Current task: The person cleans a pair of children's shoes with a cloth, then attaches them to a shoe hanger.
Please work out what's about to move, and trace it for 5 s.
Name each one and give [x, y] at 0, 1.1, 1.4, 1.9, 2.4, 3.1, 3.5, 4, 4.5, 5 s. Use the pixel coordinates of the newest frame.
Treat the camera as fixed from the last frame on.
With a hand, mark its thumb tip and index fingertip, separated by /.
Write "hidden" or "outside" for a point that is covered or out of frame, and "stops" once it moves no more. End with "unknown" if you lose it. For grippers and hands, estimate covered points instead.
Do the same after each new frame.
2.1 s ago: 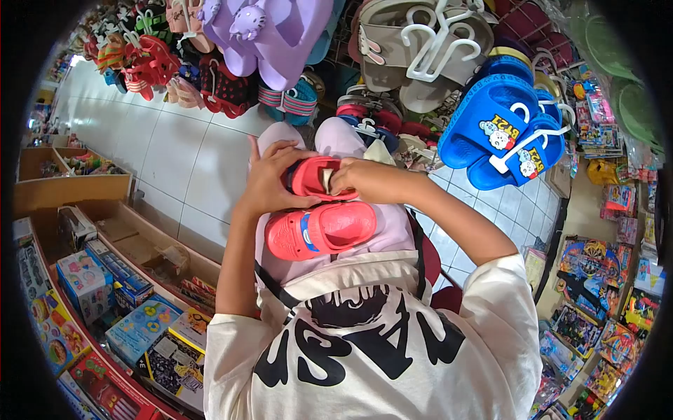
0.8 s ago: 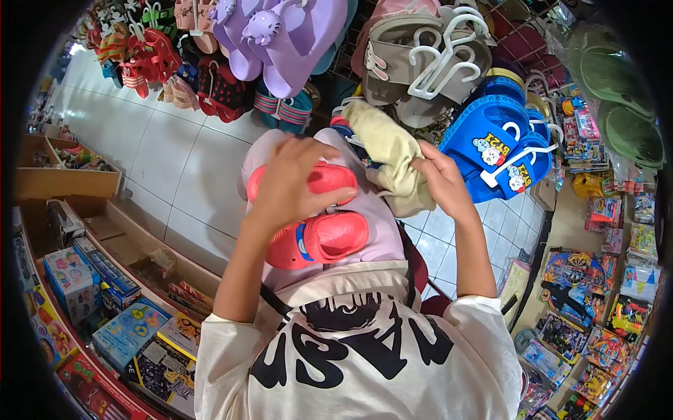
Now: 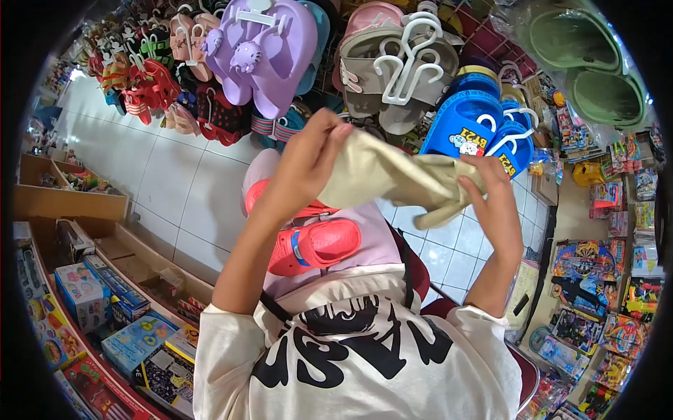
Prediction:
pale yellow cloth: [394, 178] [405, 179] [431, 184] [413, 189] [444, 223] [433, 213] [429, 208] [420, 212] [407, 182] [385, 196]
left hand: [347, 130]/[342, 137] [446, 128]/[434, 131] [453, 143]/[442, 145] [389, 109]/[373, 103] [453, 244]/[447, 184] [429, 218]/[429, 198] [423, 188]/[422, 186] [418, 175]/[421, 164] [398, 152]/[400, 159] [302, 185]/[294, 163]
right hand: [463, 180]/[465, 157] [426, 195]/[433, 176] [441, 215]/[454, 192] [458, 222]/[454, 213] [455, 216]/[470, 202] [443, 189]/[460, 159] [449, 223]/[450, 181] [437, 198]/[441, 163] [401, 193]/[438, 150] [379, 210]/[376, 164]

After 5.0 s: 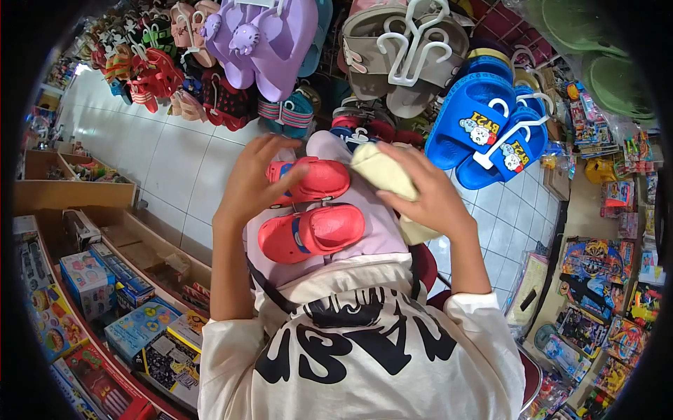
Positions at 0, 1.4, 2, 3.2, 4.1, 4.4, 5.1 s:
pale yellow cloth: [389, 181] [336, 175] [326, 175] [335, 182] [332, 174] [334, 175] [353, 163]
left hand: [302, 169]/[294, 145] [314, 199]/[305, 150] [315, 201]/[304, 152] [311, 209]/[302, 161] [300, 200]/[295, 160] [302, 200]/[296, 160] [302, 202]/[304, 162]
right hand: [383, 195]/[380, 146] [343, 214]/[313, 172] [348, 194]/[325, 174] [353, 205]/[330, 183] [344, 194]/[330, 168] [335, 192]/[322, 183] [323, 189]/[315, 184]

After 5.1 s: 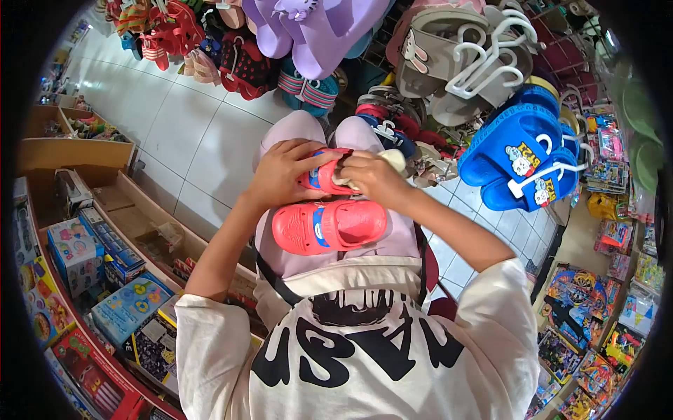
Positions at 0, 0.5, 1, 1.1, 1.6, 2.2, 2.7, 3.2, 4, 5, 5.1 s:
pale yellow cloth: [387, 163] [392, 181] [429, 170] [428, 168] [348, 170] [352, 162] [339, 159] [399, 162] [403, 193] [437, 207] [424, 215]
left hand: [326, 197]/[336, 154] [324, 198]/[332, 157] [306, 206]/[302, 145] [307, 204]/[304, 147] [324, 194]/[324, 144] [325, 193]/[325, 144] [327, 193]/[320, 148] stops
right hand: [350, 185]/[342, 178] [434, 193]/[420, 183] [463, 186]/[459, 169] [467, 185]/[460, 170] [347, 186]/[339, 164] [352, 181]/[344, 163] [358, 190]/[328, 180] [403, 179]/[397, 140] [400, 206]/[404, 167] [439, 231]/[452, 184] [435, 230]/[440, 177]

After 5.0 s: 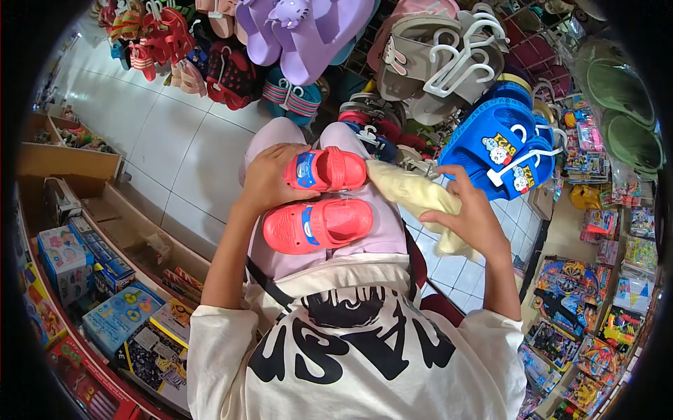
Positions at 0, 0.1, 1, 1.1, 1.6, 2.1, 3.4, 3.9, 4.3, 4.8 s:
pale yellow cloth: [421, 196] [410, 205] [355, 188] [368, 184] [369, 186] [371, 180] [368, 182] [368, 169] [373, 161] [369, 172]
left hand: [316, 193]/[307, 148] [316, 195]/[308, 149] [313, 195]/[307, 148] [313, 193]/[308, 149] [313, 195]/[311, 150] [313, 197]/[315, 153] [321, 181]/[308, 149] [319, 204]/[306, 164] stops
right hand: [425, 219]/[434, 175] [421, 218]/[422, 168] [339, 176]/[331, 148] [339, 188]/[321, 169] [343, 160]/[329, 156] [356, 153]/[343, 146] [362, 168]/[349, 168] [356, 185]/[339, 176] [351, 177]/[332, 167] [365, 162]/[347, 155]

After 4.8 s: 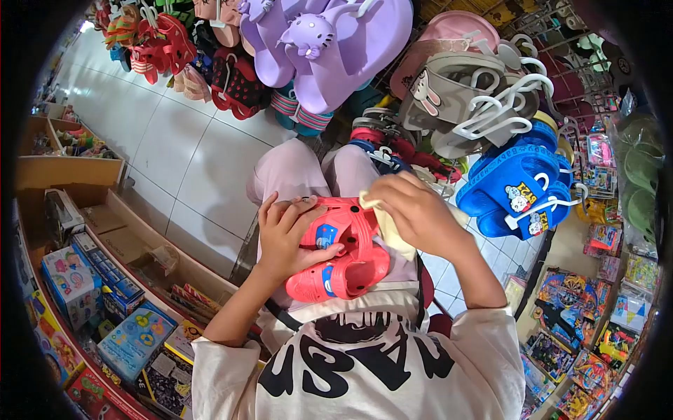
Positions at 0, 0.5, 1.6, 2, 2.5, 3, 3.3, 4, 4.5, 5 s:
pale yellow cloth: [391, 226] [394, 236] [408, 223] [400, 226] [389, 220] [391, 224] [420, 214] [391, 221] [400, 220] [412, 201]
red car-shaped children's clog: [330, 226] [331, 226] [336, 218] [336, 218] [329, 200] [327, 197] [327, 203] [326, 207] [326, 208] [321, 202]
left hand: [338, 246]/[323, 211] [337, 246]/[323, 210] [335, 239]/[319, 203] [332, 229]/[314, 198] [322, 222]/[301, 190] [331, 220]/[305, 184] [337, 225]/[308, 187] [334, 228]/[303, 193] [336, 230]/[304, 194] [327, 224]/[300, 189]
right hand: [388, 214]/[370, 207] [392, 223]/[376, 217] [412, 208]/[397, 197] [402, 216]/[387, 211] [381, 187]/[377, 169] [397, 220]/[384, 209] [376, 228]/[362, 216] [394, 214]/[380, 198] [408, 223]/[391, 210] [422, 194]/[417, 181]

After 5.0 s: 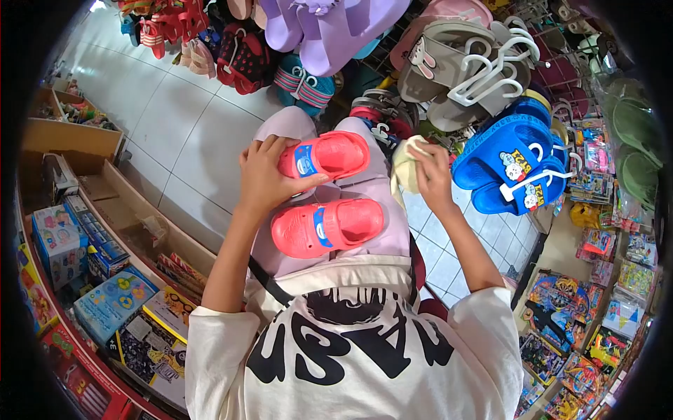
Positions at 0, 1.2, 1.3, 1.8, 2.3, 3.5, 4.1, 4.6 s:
pale yellow cloth: [407, 168] [414, 147] [369, 139] [391, 196] [371, 163] [388, 177] [369, 165] [368, 156]
red car-shaped children's clog: [317, 157] [326, 157] [325, 158] [324, 161] [323, 166] [340, 158] [340, 163] [335, 159]
left hand: [321, 180]/[296, 144] [337, 179]/[304, 144] [338, 179]/[305, 144] [336, 185]/[304, 145] [327, 148]/[299, 144] [330, 181]/[320, 148] [332, 185]/[325, 151] [331, 181]/[329, 141]
right hand: [417, 163]/[412, 147] [371, 151]/[352, 136] [359, 154]/[344, 141] [380, 181]/[358, 178] [374, 170]/[364, 154] [387, 187]/[378, 166] [375, 184]/[361, 167] [365, 182]/[351, 163]

